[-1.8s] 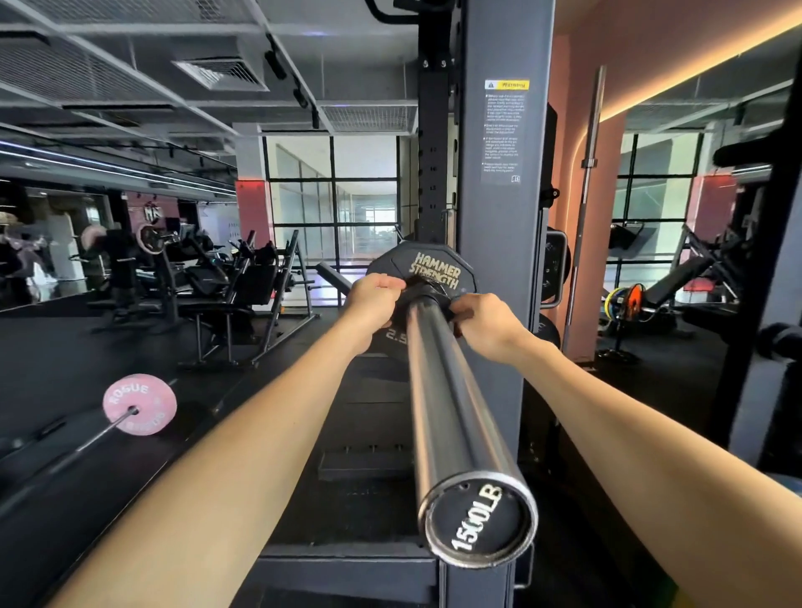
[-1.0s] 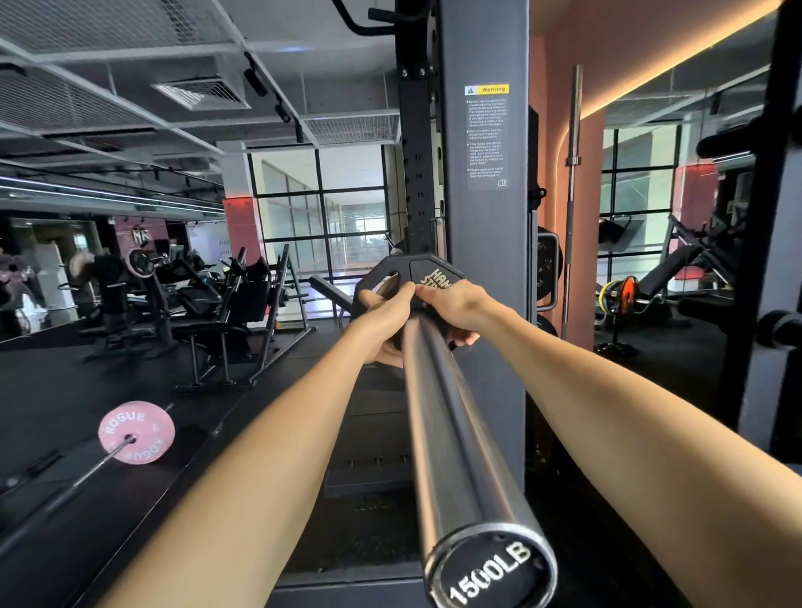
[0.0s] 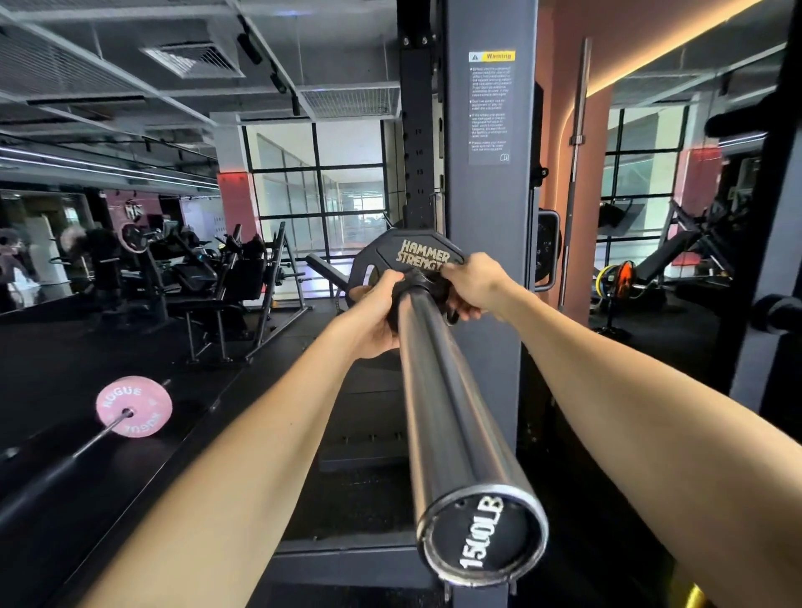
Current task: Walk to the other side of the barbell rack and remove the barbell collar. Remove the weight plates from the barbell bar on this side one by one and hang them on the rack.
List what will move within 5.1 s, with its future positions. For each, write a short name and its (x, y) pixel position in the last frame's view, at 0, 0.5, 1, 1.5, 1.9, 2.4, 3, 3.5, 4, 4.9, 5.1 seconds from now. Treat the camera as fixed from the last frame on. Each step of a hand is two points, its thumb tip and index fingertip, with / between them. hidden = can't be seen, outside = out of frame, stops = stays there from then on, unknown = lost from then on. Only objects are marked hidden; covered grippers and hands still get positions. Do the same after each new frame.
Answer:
black barbell collar: (420, 291) (427, 315) (455, 407) outside outside (3, 563) (188, 500) (255, 528) (267, 535) stops
left hand: (416, 281)/(416, 300) (416, 293)/(422, 311) (449, 364)/(450, 378) outside unknown
right hand: (451, 269)/(452, 303) (465, 285)/(466, 336) (544, 356)/(539, 438) (688, 579)/outside outside (61, 580)/(63, 571) (226, 505)/(225, 495) (283, 531)/(280, 524) (294, 538)/(290, 528) (214, 560)/(247, 504) (251, 557)/(287, 489)

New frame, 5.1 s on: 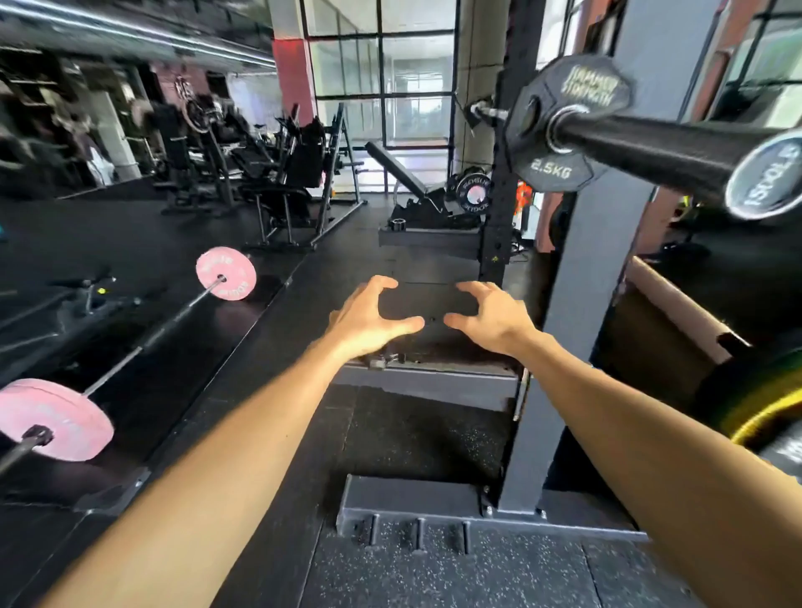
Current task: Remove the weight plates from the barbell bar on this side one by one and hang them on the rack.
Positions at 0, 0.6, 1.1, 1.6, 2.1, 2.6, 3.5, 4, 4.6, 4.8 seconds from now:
black Hammer Strength 2.5 kg plate: (568, 124) (568, 124) (568, 124) (565, 127) (585, 134) (650, 156) outside outside hidden hidden
left hand: (426, 319)/(400, 284) (618, 223)/(571, 179) (562, 130)/(542, 95) (530, 111)/(531, 77) (529, 117)/(526, 101) (572, 131)/(562, 83) outside outside outside outside
right hand: (445, 314)/(459, 281) (660, 238)/(667, 194) (654, 129)/(660, 100) (617, 135)/(629, 119) (661, 118)/(664, 109) (783, 123)/(758, 121) outside unknown

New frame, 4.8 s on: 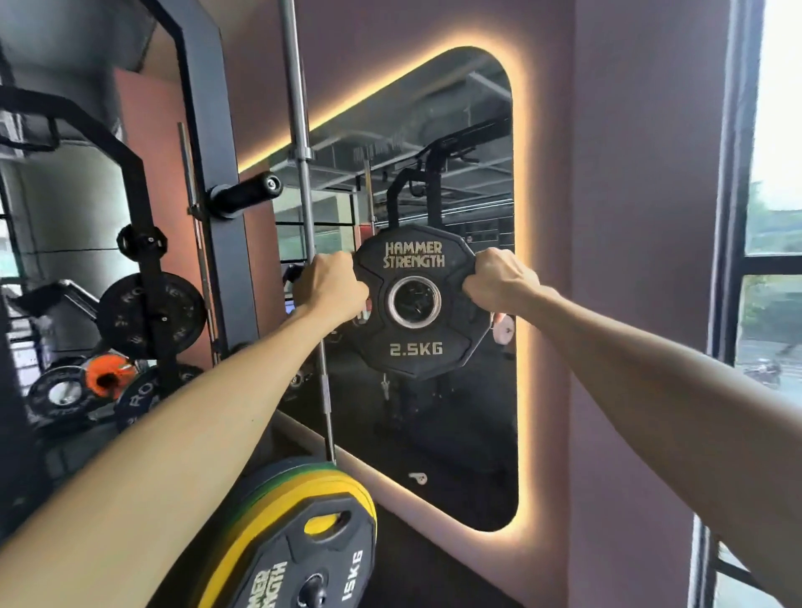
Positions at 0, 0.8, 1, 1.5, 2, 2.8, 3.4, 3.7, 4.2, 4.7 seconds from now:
black Hammer Strength 2.5 kg plate: (415, 302) (304, 237) (290, 203) (266, 184) (238, 198) stops
left hand: (343, 286)/(346, 282) (239, 217)/(241, 209) (228, 177)/(231, 171) (213, 156)/(214, 152) (186, 178)/(184, 168) (194, 200)/(173, 187) (160, 261)/(115, 237) (7, 283)/outside unknown
right hand: (479, 285)/(480, 293) (347, 227)/(354, 234) (332, 192)/(335, 196) (305, 177)/(309, 185) (274, 192)/(274, 202) (266, 208)/(269, 198) (207, 260)/(205, 241) (116, 284)/(104, 259) outside outside

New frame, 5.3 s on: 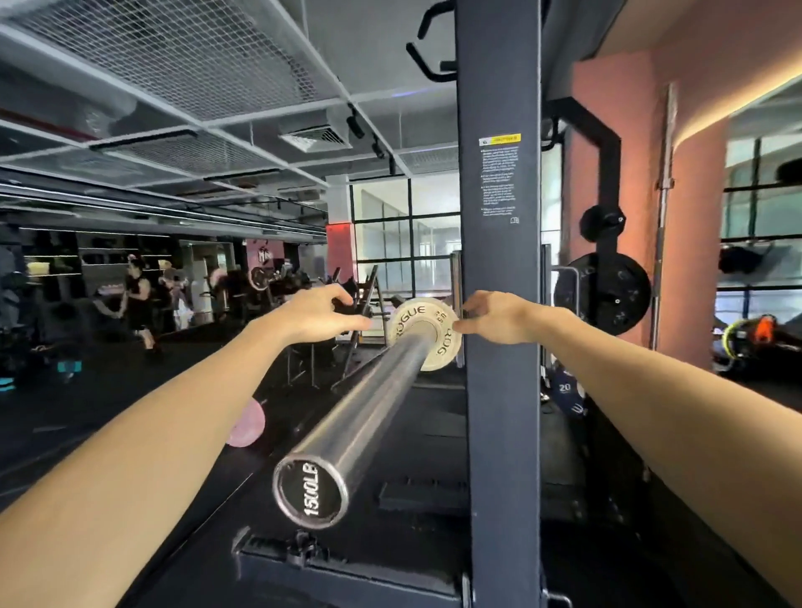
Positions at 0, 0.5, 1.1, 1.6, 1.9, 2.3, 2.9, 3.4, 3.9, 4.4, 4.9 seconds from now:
small cream Rogue plate: (424, 333) (424, 332) (404, 360) (347, 442) (312, 486) (590, 465) outside outside outside outside outside
left hand: (374, 319)/(355, 303) (403, 323)/(403, 314) (375, 341)/(380, 342) (298, 410)/(307, 404) (251, 431)/(254, 427) (489, 379)/(482, 385) outside outside outside outside outside
right hand: (450, 326)/(465, 313) (444, 327)/(455, 316) (429, 359)/(442, 356) (386, 444)/(406, 438) (369, 513)/(393, 479) (728, 506)/(718, 468) outside outside outside outside outside

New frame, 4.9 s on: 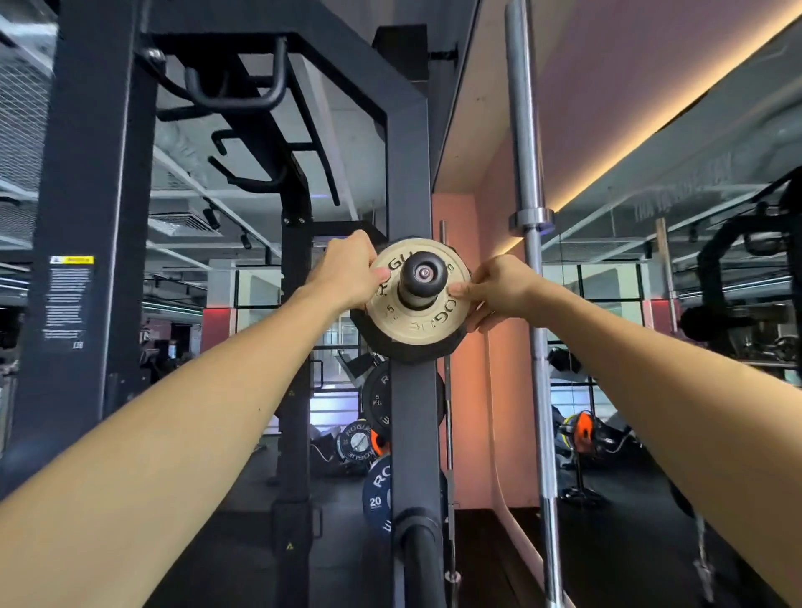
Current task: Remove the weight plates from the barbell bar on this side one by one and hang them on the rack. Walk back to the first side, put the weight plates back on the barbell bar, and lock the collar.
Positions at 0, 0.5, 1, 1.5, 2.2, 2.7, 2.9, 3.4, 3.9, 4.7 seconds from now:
left hand: (386, 270)/(374, 264) (380, 279)/(368, 272) (350, 393)/(320, 360) outside unknown
right hand: (449, 291)/(464, 304) (442, 297)/(459, 311) (405, 389)/(421, 363) outside unknown

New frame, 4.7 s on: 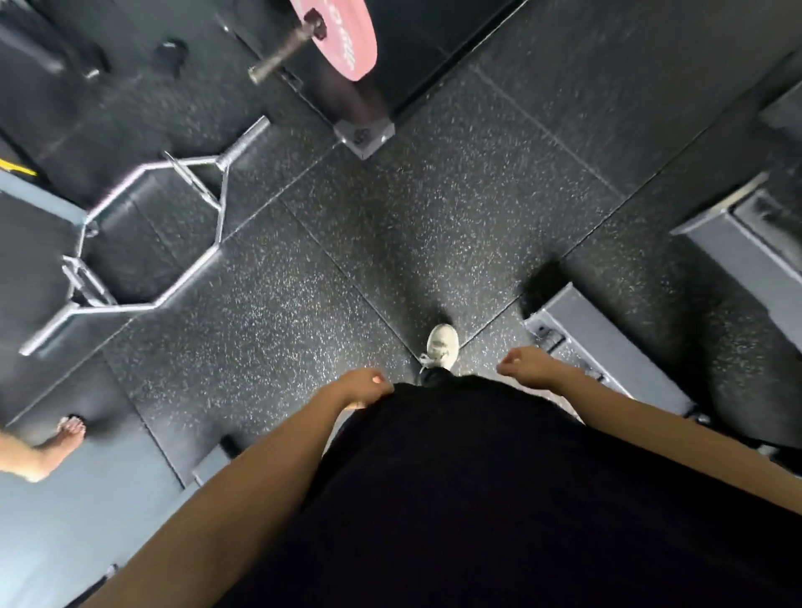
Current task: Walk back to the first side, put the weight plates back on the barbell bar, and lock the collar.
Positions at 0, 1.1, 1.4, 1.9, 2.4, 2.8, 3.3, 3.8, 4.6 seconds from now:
left hand: (391, 369)/(382, 370) outside outside outside outside outside outside outside outside
right hand: (497, 355)/(503, 360) outside/(597, 4) outside outside outside outside outside outside outside

